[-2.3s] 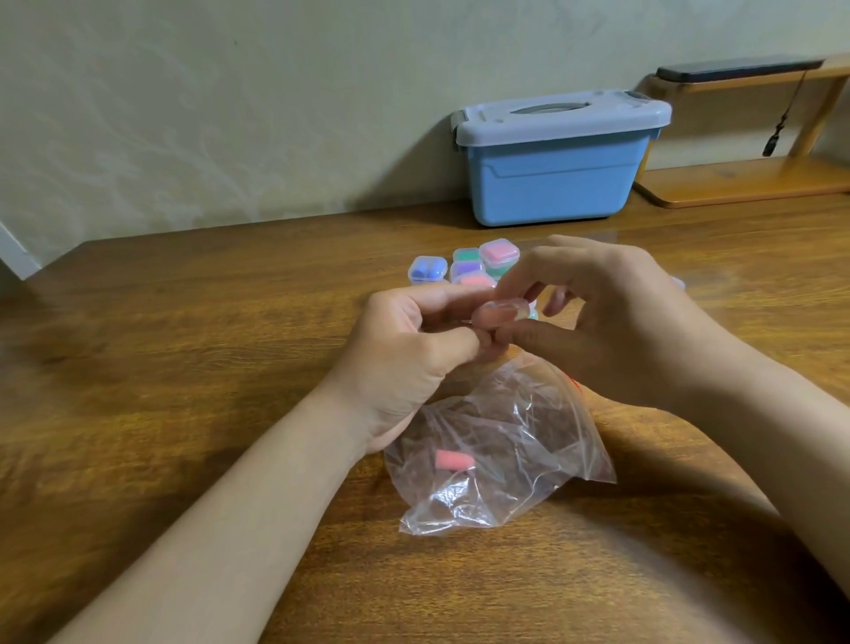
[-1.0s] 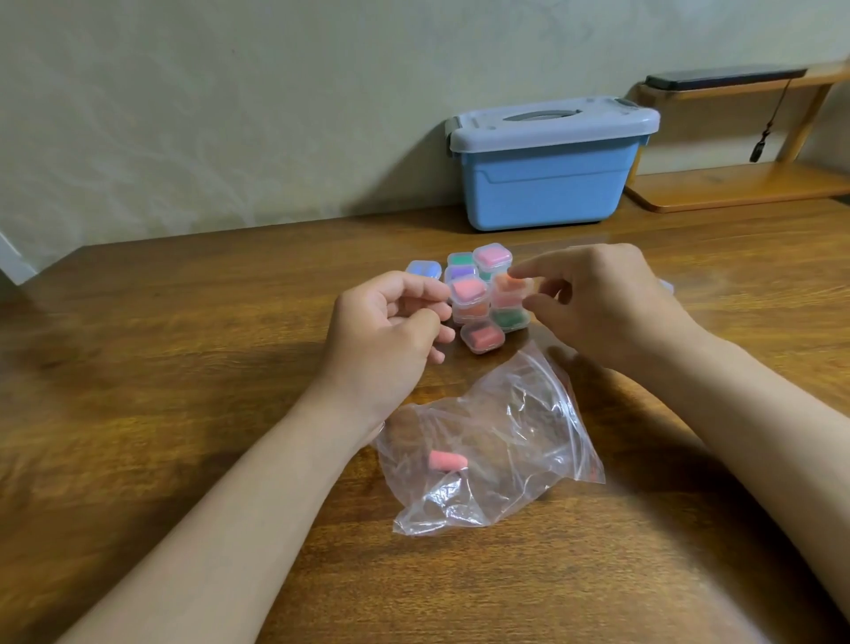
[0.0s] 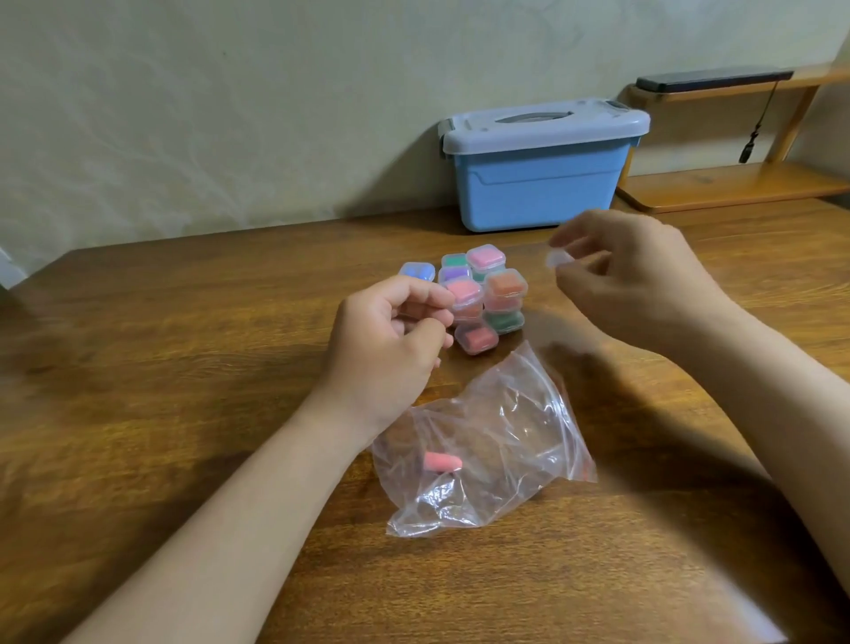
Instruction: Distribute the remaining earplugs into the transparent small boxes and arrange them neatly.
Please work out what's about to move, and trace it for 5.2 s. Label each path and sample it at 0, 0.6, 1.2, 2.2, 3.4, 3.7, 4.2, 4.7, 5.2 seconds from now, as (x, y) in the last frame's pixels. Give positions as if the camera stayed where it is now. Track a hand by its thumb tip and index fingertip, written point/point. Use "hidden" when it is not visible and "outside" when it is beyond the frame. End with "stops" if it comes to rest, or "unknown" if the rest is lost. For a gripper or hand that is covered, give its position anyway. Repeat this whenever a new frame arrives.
small clear hinged box: (559, 260) (485, 284) (480, 300) (431, 340) (421, 336) (412, 334) hidden hidden hidden
pink foam earplug: (442, 462) (442, 462) (442, 462) (442, 462) (393, 527) (384, 518) (422, 323) (437, 346) (483, 344)
clear plastic zip bag: (485, 445) (485, 445) (485, 445) (487, 456) (424, 492) (411, 476) (466, 323) (467, 325) (482, 334)
left hand: (433, 325)/(458, 299) (477, 311)/(476, 271) (481, 322)/(474, 269) (428, 325)/(463, 322) (416, 327)/(447, 324) (402, 318)/(432, 313) (403, 315)/(416, 303) (430, 292)/(439, 295) (417, 303)/(438, 298)
right hand: (556, 261)/(549, 240) (501, 277)/(481, 261) (485, 315)/(470, 273) (551, 416)/(548, 407) (450, 487)/(447, 470) (435, 489)/(429, 474) (475, 341)/(443, 357) (460, 367)/(475, 381) (522, 387)/(526, 387)

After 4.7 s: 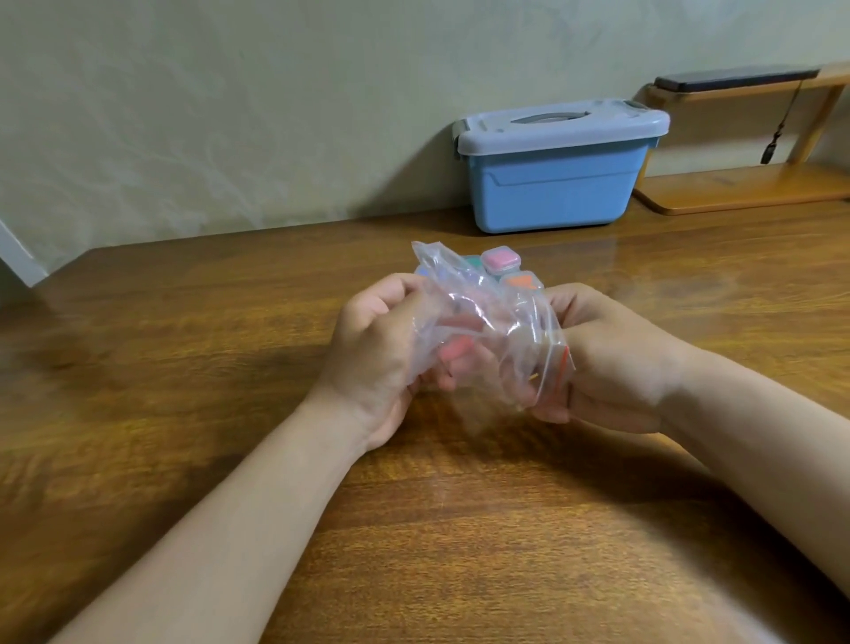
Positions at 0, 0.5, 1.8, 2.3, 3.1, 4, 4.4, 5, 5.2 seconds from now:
small clear hinged box: hidden hidden (481, 333) (483, 333) (492, 330) (475, 304) (446, 256) (483, 270) (481, 275)
pink foam earplug: (456, 349) (500, 347) (481, 351) (482, 342) (490, 334) (471, 311) (443, 257) (484, 269) (482, 273)
clear plastic zip bag: (486, 328) (500, 338) (498, 429) stops
left hand: (446, 293)/(454, 297) (434, 305)/(454, 300) (460, 369)/(506, 280) (479, 373)/(500, 272) (481, 310)/(494, 289) (463, 299)/(471, 280) (450, 270)/(454, 239) (478, 283)/(495, 258) (476, 286)/(494, 263)
right hand: (478, 370)/(495, 385) (539, 391)/(546, 391) (486, 356)/(471, 340) (512, 326)/(459, 317) (533, 295)/(499, 294) (560, 272)/(526, 267) (580, 254)/(553, 248) (573, 260)/(548, 247) (572, 259)/(549, 245)

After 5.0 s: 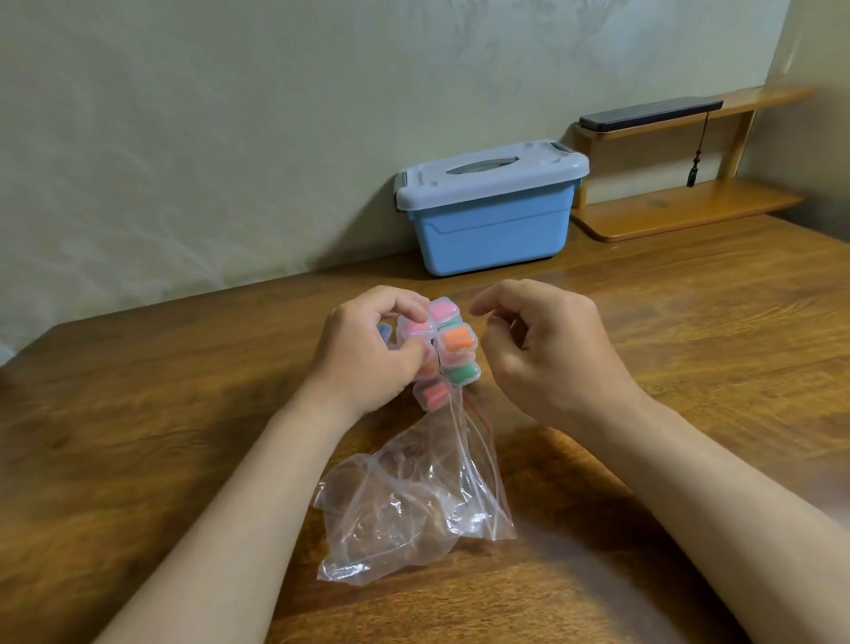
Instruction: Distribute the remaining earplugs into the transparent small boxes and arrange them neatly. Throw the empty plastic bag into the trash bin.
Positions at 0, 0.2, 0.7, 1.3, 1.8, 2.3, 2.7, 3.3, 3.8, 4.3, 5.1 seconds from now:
small clear hinged box: (417, 329) (415, 334) (401, 350) (396, 359) (380, 351) hidden hidden hidden hidden hidden hidden
pink foam earplug: (417, 328) (415, 332) (402, 349) (402, 352) (382, 350) hidden hidden hidden hidden hidden hidden
clear plastic zip bag: (418, 502) (418, 502) (418, 502) (418, 502) (418, 502) (418, 502) (445, 511) outside outside outside outside
small clear box with pink earplugs: (414, 367) (416, 370) (421, 375) (402, 427) (402, 427) (402, 427) (402, 427) (402, 427) hidden hidden hidden
left hand: (415, 340)/(425, 318) (413, 344)/(424, 322) (411, 344)/(425, 330) (416, 355)/(426, 314) (409, 349)/(420, 306) (446, 497)/(427, 392) (427, 566)/(434, 509) outside outside outside outside
right hand: (492, 318)/(469, 306) (491, 317)/(470, 305) (490, 322)/(467, 308) (490, 324)/(465, 310) (486, 328)/(462, 316) (496, 313)/(469, 308) (518, 368)/(486, 360) outside outside outside outside

